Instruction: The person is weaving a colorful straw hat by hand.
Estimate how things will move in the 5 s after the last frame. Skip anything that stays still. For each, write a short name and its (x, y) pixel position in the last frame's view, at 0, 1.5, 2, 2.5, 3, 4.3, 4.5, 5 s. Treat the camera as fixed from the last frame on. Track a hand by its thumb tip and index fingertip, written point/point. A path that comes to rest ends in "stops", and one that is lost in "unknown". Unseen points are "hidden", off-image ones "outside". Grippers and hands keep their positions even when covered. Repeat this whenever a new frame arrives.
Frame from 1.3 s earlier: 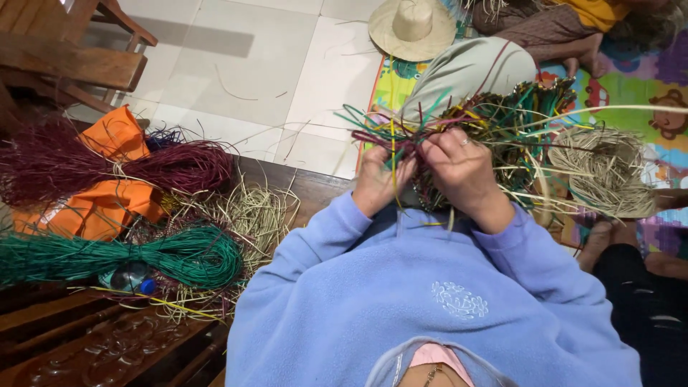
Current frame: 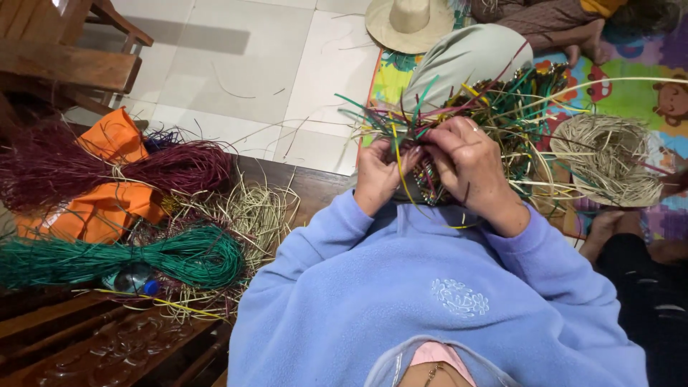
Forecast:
partly woven multicolored straw hat: (478, 124) (477, 127) (490, 139) (507, 153) (468, 121) (473, 126) stops
left hand: (418, 153)/(415, 148) (416, 156)/(417, 146) (415, 151)/(417, 143) (463, 150)/(463, 140) (403, 170)/(403, 165) (392, 157)/(406, 140) (382, 159)/(392, 151) (382, 157)/(389, 142)
right hand: (429, 152)/(426, 135) (424, 171)/(431, 163) (380, 229)/(383, 216) (383, 237)/(387, 228) (414, 164)/(418, 153) (407, 167)/(407, 149) stops

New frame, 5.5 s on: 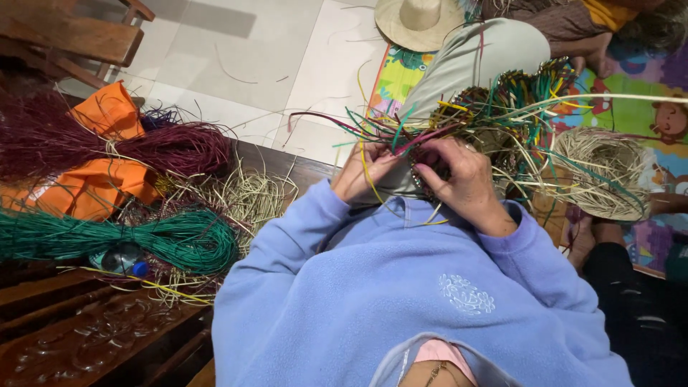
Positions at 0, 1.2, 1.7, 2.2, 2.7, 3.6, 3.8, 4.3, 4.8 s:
left hand: (402, 156)/(407, 148) (415, 164)/(416, 157) (412, 162)/(417, 153) (416, 162)/(421, 154) (417, 159)/(422, 145) (419, 152)/(383, 94) (408, 149)/(416, 134) (409, 157)/(414, 156) (409, 160)/(414, 143)
right hand: (419, 168)/(426, 146) (426, 161)/(423, 146) (430, 159)/(424, 147) (425, 153)/(421, 143) (432, 185)/(430, 170) (428, 182)/(422, 167) (428, 183)/(423, 167) (431, 183)/(425, 171) (431, 171)/(433, 152)

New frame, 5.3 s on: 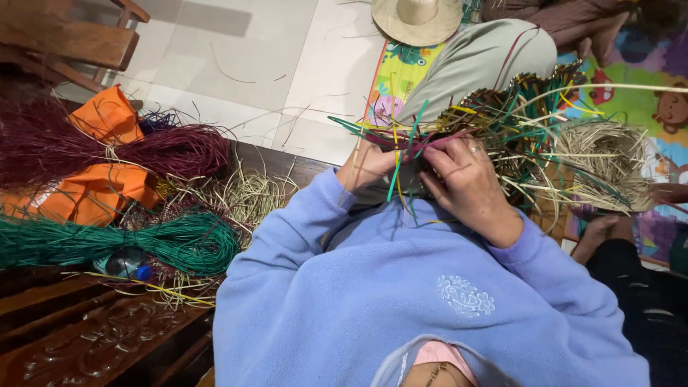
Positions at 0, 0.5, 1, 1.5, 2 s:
partly woven multicolored straw hat: (492, 127) (494, 129) (494, 130) (495, 130) (480, 137)
right hand: (424, 177)/(425, 153) (424, 171)/(425, 153) (424, 160)/(429, 148) (428, 156)/(433, 146) (452, 169)/(464, 161)

